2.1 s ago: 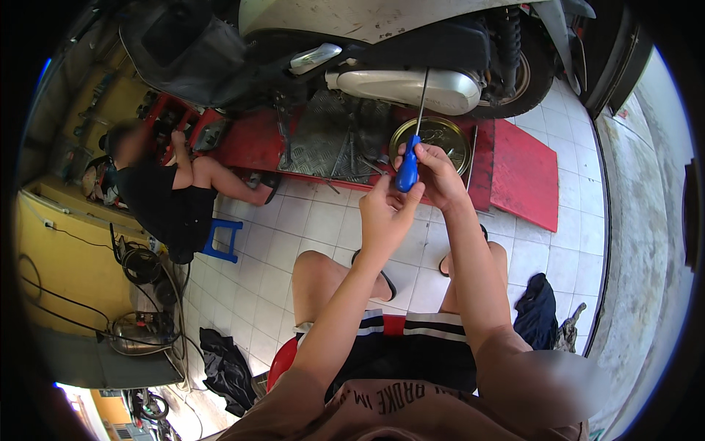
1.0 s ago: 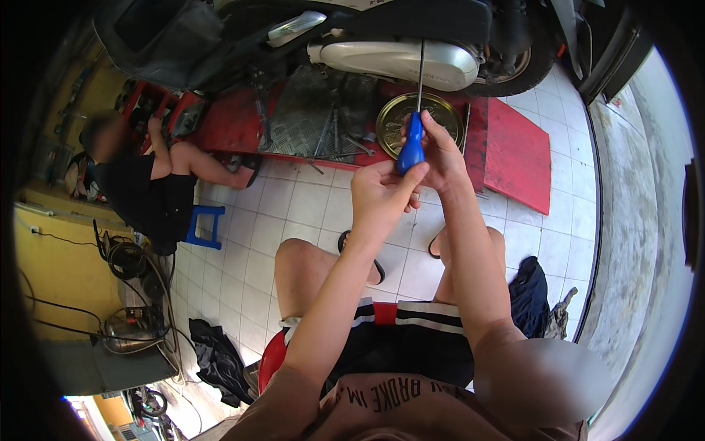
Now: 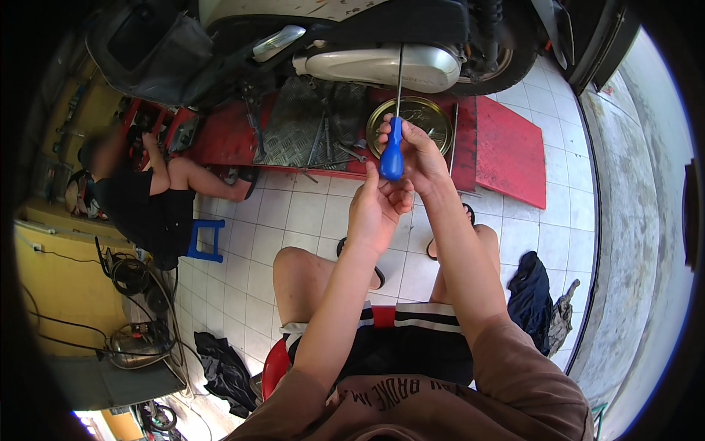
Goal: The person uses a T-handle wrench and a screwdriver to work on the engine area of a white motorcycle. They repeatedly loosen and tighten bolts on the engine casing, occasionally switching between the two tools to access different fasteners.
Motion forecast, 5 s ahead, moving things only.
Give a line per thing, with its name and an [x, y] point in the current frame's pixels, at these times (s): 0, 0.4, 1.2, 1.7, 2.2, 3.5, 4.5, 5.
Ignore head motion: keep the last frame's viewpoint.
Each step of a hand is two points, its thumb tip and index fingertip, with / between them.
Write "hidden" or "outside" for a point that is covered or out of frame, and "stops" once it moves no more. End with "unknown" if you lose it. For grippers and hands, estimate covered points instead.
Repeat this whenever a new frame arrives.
left hand: [372, 162]/[406, 173] [384, 154]/[397, 169] [371, 158]/[405, 171] [409, 165]/[387, 174] [382, 152]/[395, 165] [379, 153]/[417, 173] [379, 162]/[410, 172] [402, 159]/[406, 176]
right hand: [406, 119]/[387, 116] [411, 116]/[391, 120] [405, 117]/[380, 121] [405, 122]/[387, 125] [405, 120]/[394, 131] [407, 117]/[388, 118] [409, 113]/[386, 116] [405, 115]/[396, 127]

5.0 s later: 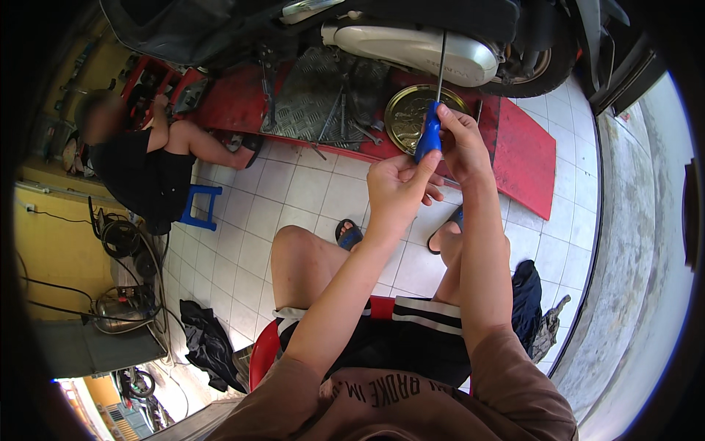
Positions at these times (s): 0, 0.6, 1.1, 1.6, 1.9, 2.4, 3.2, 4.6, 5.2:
blue-handled screwdriver: [436, 107] [435, 108] [440, 110] [442, 104] [432, 104] [437, 108] [488, 176] [424, 128] [427, 114]
left hand: [436, 152]/[434, 169] [409, 150]/[447, 168] [443, 162]/[427, 168] [413, 137]/[444, 160] [435, 142]/[430, 160] [411, 136]/[442, 159] [418, 194]/[406, 187] [370, 134]/[388, 95] [367, 116]/[384, 94]
right hand: [440, 105]/[428, 115] [449, 105]/[427, 110] [446, 102]/[432, 112] [453, 99]/[434, 104] [445, 99]/[427, 108] [443, 96]/[423, 112] [487, 180]/[490, 187] [438, 147]/[450, 159] [444, 154]/[453, 145]

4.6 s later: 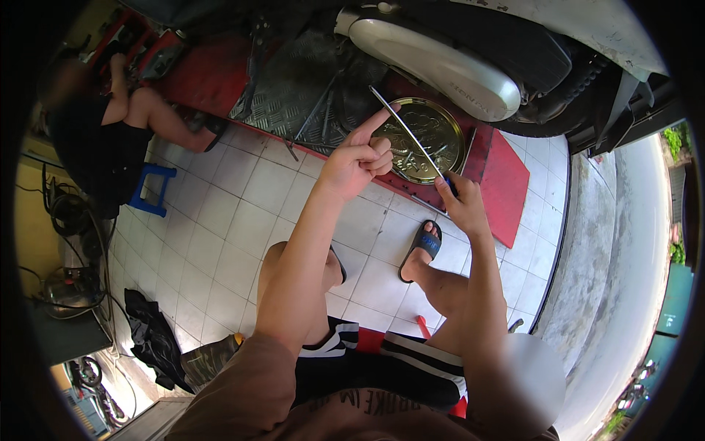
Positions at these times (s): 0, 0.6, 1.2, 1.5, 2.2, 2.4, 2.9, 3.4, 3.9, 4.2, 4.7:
blue-handled screwdriver: [424, 152] [435, 140] [431, 153] [431, 168] [468, 184] [470, 189] [468, 182] [442, 175] [444, 173] [448, 175] [423, 175]
small metal screw: hidden hidden hidden hidden hidden hidden [410, 122] [377, 128] [384, 126] [380, 130] [354, 117]
left hand: [375, 155]/[398, 110] [373, 132]/[393, 108] [369, 130]/[394, 111] [375, 132]/[399, 125] [402, 182]/[399, 168] [417, 146]/[414, 138] [408, 128]/[406, 124] [374, 127]/[378, 125] [382, 125]/[386, 122] [377, 128]/[381, 124] [355, 120]/[356, 114]
right hand: [437, 178]/[445, 190] [444, 188]/[454, 179] [444, 187]/[446, 180] [446, 191]/[446, 187] [474, 195]/[476, 204] [475, 199]/[475, 206] [478, 189]/[476, 200] [465, 191]/[469, 200] [468, 188]/[475, 202] [466, 189]/[471, 189] [446, 202]/[442, 188]

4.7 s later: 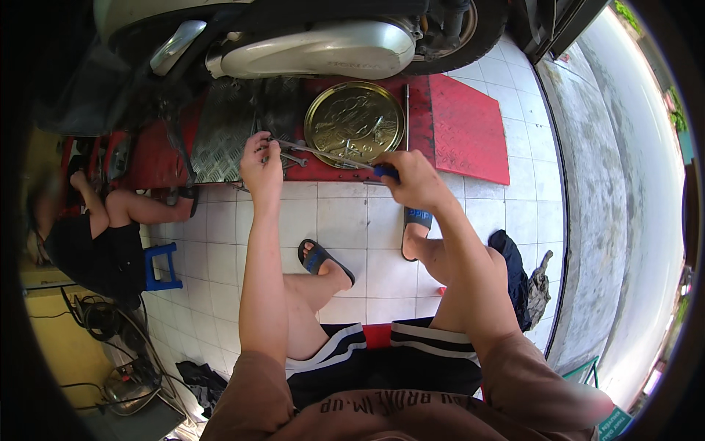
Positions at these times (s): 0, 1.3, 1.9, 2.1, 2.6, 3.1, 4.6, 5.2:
blue-handled screwdriver: [352, 162] [426, 135] [428, 130] [428, 132] [448, 122] [428, 115] [442, 125] [433, 123]
small metal screw: [271, 139] [427, 26] [425, 21] [438, 20] hidden hidden hidden hidden
left hand: [273, 141]/[272, 135] [439, 55]/[427, 26] [437, 50]/[421, 22] [409, 83]/[402, 70] [440, 200]/[482, 215] [421, 190]/[420, 203] [442, 206]/[425, 195] [438, 197]/[415, 203]
right hand: [388, 178]/[378, 165] [412, 159]/[431, 157] [417, 152]/[436, 153] [426, 144]/[418, 147] [469, 123]/[435, 105] [431, 126]/[403, 137] [446, 134]/[411, 140] [434, 129]/[413, 134]

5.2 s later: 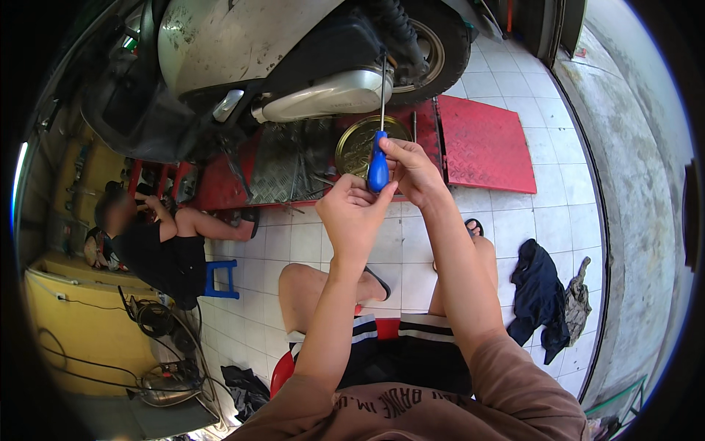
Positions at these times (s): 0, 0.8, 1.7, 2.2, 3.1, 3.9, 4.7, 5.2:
blue-handled screwdriver: [381, 133] [387, 132] [382, 132] [387, 132] [389, 131] [387, 127] [389, 130] [394, 123]
left hand: [391, 184]/[375, 190] [404, 185]/[389, 185] [393, 179]/[375, 182] [400, 187]/[386, 189] [395, 171]/[386, 180] [402, 174]/[386, 185] [405, 178]/[400, 195] [389, 161]/[416, 182]
right hand: [386, 137]/[375, 144] [393, 131]/[384, 135] [384, 136]/[370, 140] [385, 135]/[377, 142] [392, 131]/[377, 137] [382, 133]/[386, 151] [389, 128]/[384, 151] [406, 118]/[383, 129]

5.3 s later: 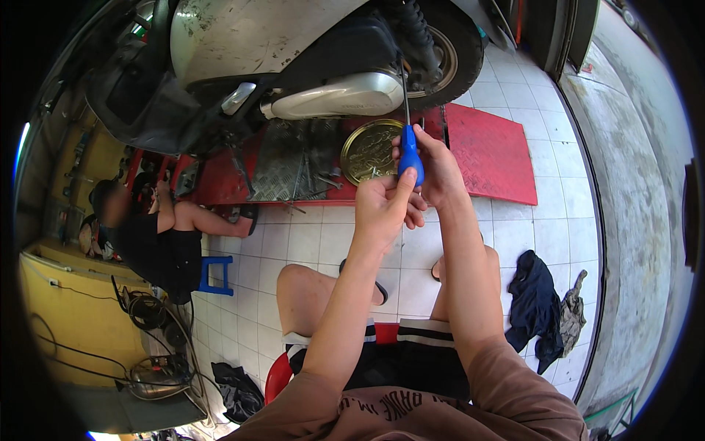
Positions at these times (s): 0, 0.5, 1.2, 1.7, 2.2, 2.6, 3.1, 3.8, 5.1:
blue-handled screwdriver: [408, 129] [395, 128] [404, 127] [402, 127] [403, 130] [409, 124] [400, 127] [412, 126] [456, 168]
left hand: [410, 168]/[419, 191] [403, 171]/[414, 193] [417, 168]/[400, 183] [395, 166]/[422, 179] [415, 174]/[407, 175] [419, 170]/[428, 177] [408, 178]/[402, 177] [407, 163]/[430, 176] [393, 166]/[393, 162]
right hand: [418, 122]/[399, 138] [408, 125]/[384, 129] [404, 125]/[396, 141] [410, 126]/[390, 130] [401, 128]/[394, 146] [418, 122]/[397, 131] [397, 129]/[400, 147] [422, 126]/[415, 146] [466, 179]/[472, 183]

